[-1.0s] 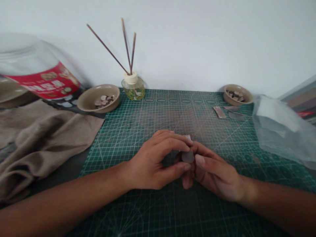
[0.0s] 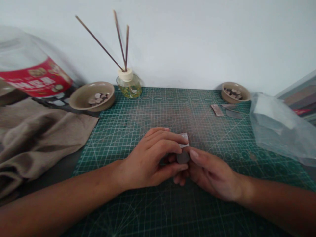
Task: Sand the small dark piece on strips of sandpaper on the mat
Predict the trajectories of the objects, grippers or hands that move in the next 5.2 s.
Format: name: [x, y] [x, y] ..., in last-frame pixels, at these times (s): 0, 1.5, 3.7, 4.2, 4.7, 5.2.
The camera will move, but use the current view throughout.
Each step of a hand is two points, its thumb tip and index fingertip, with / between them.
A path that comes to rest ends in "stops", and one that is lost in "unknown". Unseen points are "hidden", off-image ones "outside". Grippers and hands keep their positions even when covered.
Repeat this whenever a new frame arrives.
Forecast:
small dark round piece: [183, 157] [178, 157] [177, 167] hidden hidden hidden
taupe wiping cloth: [43, 145] [43, 145] [144, 176] [160, 184] [167, 185] [166, 184]
left hand: [183, 167]/[181, 155] [188, 164]/[189, 164] [122, 204]/[147, 188] [157, 182]/[186, 182] [176, 211]/[186, 188] [167, 186]/[186, 177]
right hand: [192, 149]/[178, 170] [186, 162]/[174, 166] [183, 174]/[169, 168] [185, 183]/[170, 180] [181, 206]/[174, 202] [177, 192]/[169, 192]

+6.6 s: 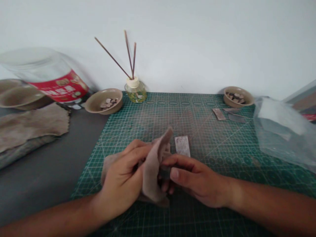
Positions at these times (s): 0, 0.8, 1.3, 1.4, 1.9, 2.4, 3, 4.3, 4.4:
taupe wiping cloth: [151, 170] [160, 168] [164, 173] [165, 172] [161, 172] [165, 171] [161, 172] [164, 171] [164, 173]
left hand: [154, 159]/[161, 153] [168, 182]/[173, 159] [165, 177]/[178, 165] [164, 174]/[178, 163] [169, 179]/[174, 168] [164, 173]/[180, 158] [167, 177]/[172, 171] [164, 179]/[178, 166] [165, 180]/[178, 165]
right hand: [172, 175]/[161, 173] [177, 182]/[161, 171] [171, 182]/[163, 183] [169, 180]/[160, 178] [167, 176]/[155, 170] [168, 170]/[155, 173] [167, 174]/[157, 181] [169, 180]/[157, 179] [170, 178]/[158, 178]

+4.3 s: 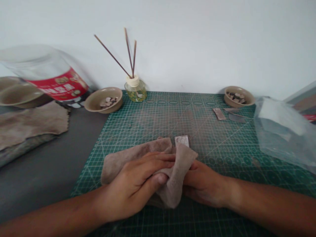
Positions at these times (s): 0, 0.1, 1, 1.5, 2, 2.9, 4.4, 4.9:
taupe wiping cloth: [164, 171] [164, 173] [155, 172] [154, 171] [158, 171] [164, 172] [142, 168] [157, 187]
left hand: [164, 179]/[178, 165] [164, 180]/[178, 165] [156, 159]/[170, 148] [154, 151]/[163, 143] [159, 162]/[171, 149] [167, 181]/[179, 165] [136, 175]/[147, 151] [154, 221]/[170, 189]
right hand: [169, 180]/[156, 179] [169, 178]/[157, 178] [179, 163]/[168, 166] [180, 158]/[169, 157] [173, 161]/[166, 160] [170, 181]/[159, 172] [183, 150]/[183, 147] [163, 205]/[149, 223]

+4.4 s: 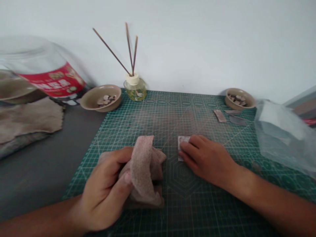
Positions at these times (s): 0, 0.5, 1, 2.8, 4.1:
taupe wiping cloth: [141, 172] [156, 194] [157, 190] [159, 189] [156, 189]
left hand: [135, 180]/[147, 153] [153, 232]/[170, 196] [154, 217]/[168, 185] [164, 208]/[176, 182] [165, 205]/[171, 191]
right hand: [183, 152]/[183, 149] [163, 215]/[147, 234] [156, 204]/[141, 195] unknown

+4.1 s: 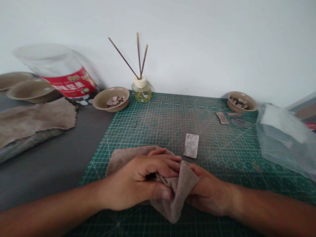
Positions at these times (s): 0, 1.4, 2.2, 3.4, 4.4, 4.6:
small dark round piece: hidden [203, 147] [210, 147] [201, 142] hidden hidden
taupe wiping cloth: [163, 180] [52, 154] stops
pale rectangular sandpaper strip: [191, 145] [191, 145] [188, 155] [187, 156] stops
left hand: [170, 197]/[176, 184] [119, 164]/[126, 138] [189, 173]/[192, 153] [184, 167]/[187, 146] [182, 168]/[180, 149] [182, 168]/[180, 149]
right hand: [172, 194]/[163, 188] [206, 142]/[200, 142] [218, 142]/[206, 143] [207, 144]/[200, 137] [189, 164]/[183, 164] [190, 158]/[183, 159]

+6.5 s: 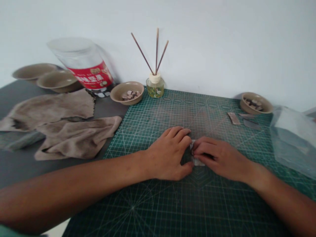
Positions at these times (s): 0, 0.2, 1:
small dark round piece: [200, 154] [199, 153] [197, 147]
right hand: [197, 156]/[195, 159] [203, 157]/[202, 161] [202, 153]/[200, 157]

